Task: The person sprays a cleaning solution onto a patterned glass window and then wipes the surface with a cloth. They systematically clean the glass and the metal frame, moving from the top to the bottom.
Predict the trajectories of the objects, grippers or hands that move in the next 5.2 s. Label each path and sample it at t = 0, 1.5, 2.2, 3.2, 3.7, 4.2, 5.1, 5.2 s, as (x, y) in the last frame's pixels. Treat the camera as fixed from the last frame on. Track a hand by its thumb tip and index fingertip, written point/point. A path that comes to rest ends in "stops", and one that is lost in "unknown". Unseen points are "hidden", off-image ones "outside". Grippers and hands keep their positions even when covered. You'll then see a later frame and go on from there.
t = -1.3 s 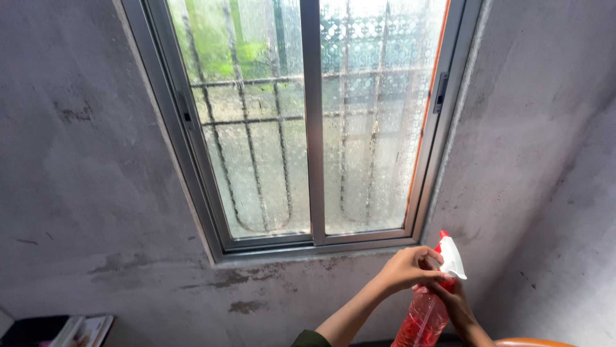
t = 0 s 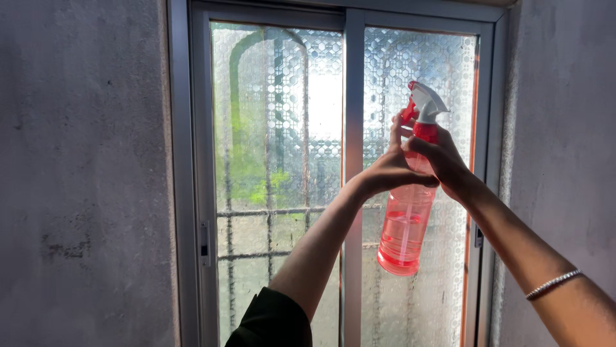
red spray bottle with white trigger head: (412, 188) (480, 164) (468, 185) (361, 205) (323, 195) (301, 184) (286, 151) (296, 155)
left hand: (437, 182)/(421, 118) (508, 161)/(481, 97) (494, 175)/(451, 123) (379, 192)/(358, 145) (338, 188)/(319, 137) (315, 179)/(293, 122) (307, 149)/(272, 84) (315, 148)/(281, 85)
right hand: (410, 145)/(409, 121) (494, 120)/(496, 100) (475, 138)/(468, 127) (363, 163)/(361, 153) (322, 153)/(324, 144) (291, 141)/(295, 126) (282, 104)/(289, 86) (293, 104)/(299, 88)

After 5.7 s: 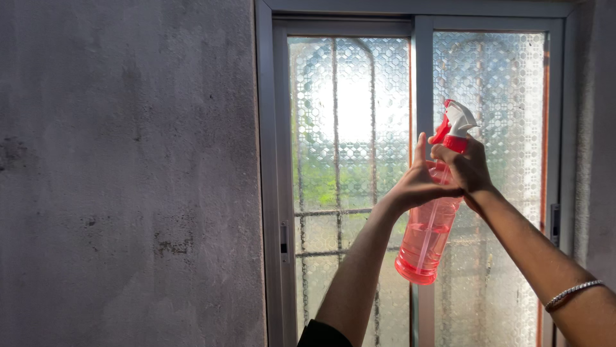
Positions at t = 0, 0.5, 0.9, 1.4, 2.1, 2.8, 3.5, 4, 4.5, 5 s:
red spray bottle with white trigger head: (435, 200) (458, 264) (489, 293) (571, 327) outside outside (378, 342) outside outside outside
left hand: (461, 190)/(416, 133) (478, 258)/(431, 201) (513, 294)/(465, 225) (606, 330)/(540, 249) outside/(536, 323) outside/(444, 310) outside/(358, 290) outside/(356, 341) outside outside
right hand: (436, 149)/(435, 139) (451, 218)/(451, 204) (487, 245)/(487, 226) (569, 269)/(571, 251) outside/(559, 328) (463, 338)/(465, 313) (361, 312)/(360, 284) outside/(359, 340) outside outside

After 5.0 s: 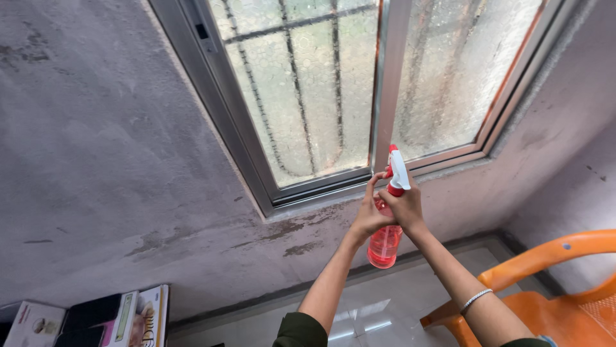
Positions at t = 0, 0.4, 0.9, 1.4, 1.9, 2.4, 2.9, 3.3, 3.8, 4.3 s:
red spray bottle with white trigger head: (390, 212) (441, 219) (598, 246) outside outside outside outside (608, 314) (594, 318) (594, 318)
blue and white zigzag cloth: (547, 340) (547, 340) (547, 340) (547, 340) (547, 340) (547, 340) (547, 340) (547, 340) outside (524, 335)
left hand: (403, 223)/(384, 173) (445, 234)/(421, 182) (565, 272)/(546, 213) outside/(611, 260) (602, 314)/(602, 291) (598, 331)/(599, 312) (598, 342)/(597, 316) outside/(535, 333) outside/(522, 337) (520, 334)/(507, 329)
right hand: (382, 190)/(387, 169) (429, 202)/(440, 179) (550, 247)/(567, 237) (615, 283)/outside (606, 297)/(614, 290) (606, 317)/(615, 308) (600, 329)/outside (579, 333)/outside outside (529, 344)/(526, 339)

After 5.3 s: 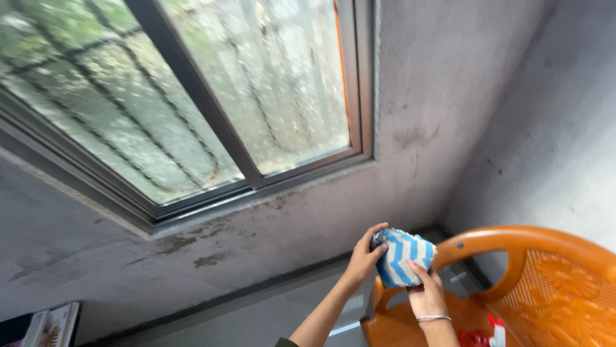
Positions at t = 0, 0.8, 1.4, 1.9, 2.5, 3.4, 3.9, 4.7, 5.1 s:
blue and white zigzag cloth: (403, 257) outside outside hidden hidden hidden hidden hidden hidden
left hand: (387, 246)/(387, 224) outside outside unknown
right hand: (413, 262)/(415, 247) outside outside unknown

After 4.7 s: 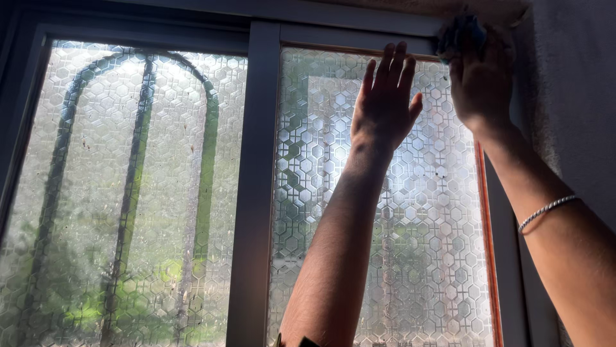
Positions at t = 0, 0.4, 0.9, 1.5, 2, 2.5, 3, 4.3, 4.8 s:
blue and white zigzag cloth: (472, 46) (469, 83) (358, 95) (316, 96) (280, 50) (283, 50) (268, 53) (258, 134) (270, 185)
left hand: (422, 94)/(409, 54) (418, 97)/(408, 54) (298, 111)/(300, 68) (279, 114)/(251, 76) (276, 117)/(239, 103) (279, 128)/(242, 129) (285, 128)/(248, 136) (199, 189)/(207, 171) (208, 179)/(205, 158)
right hand: (452, 57)/(471, 34) (449, 109)/(462, 85) (334, 114)/(321, 92) (284, 120)/(287, 88) (249, 60)/(255, 33) (262, 56)/(268, 44) (257, 73)/(242, 54) (258, 141)/(232, 128) (272, 208)/(255, 182)

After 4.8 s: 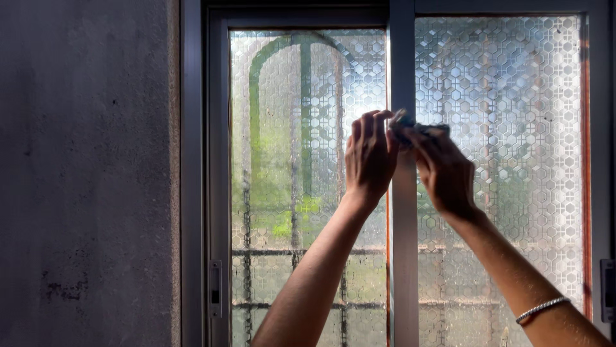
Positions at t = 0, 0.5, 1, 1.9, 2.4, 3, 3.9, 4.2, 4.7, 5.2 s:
blue and white zigzag cloth: (419, 133) (443, 42) (548, 45) (607, 25) (597, 7) (601, 23) (606, 10) outside (585, 71) (559, 85)
left hand: (391, 130)/(386, 115) (448, 81)/(428, 59) (478, 88)/(461, 60) (549, 100)/(537, 65) (553, 101)/(540, 65) (553, 102)/(541, 66) (579, 100)/(576, 65) (575, 112)/(579, 77) (484, 141)/(493, 112) (469, 153)/(475, 120)
right hand: (419, 150)/(408, 131) (418, 69)/(425, 41) (525, 41)/(530, 33) (580, 35)/(583, 22) (566, 12)/(574, 11) (574, 29)/(595, 24) (583, 11)/(599, 3) (589, 49)/(592, 51) (552, 73)/(572, 48) (525, 90)/(532, 64)

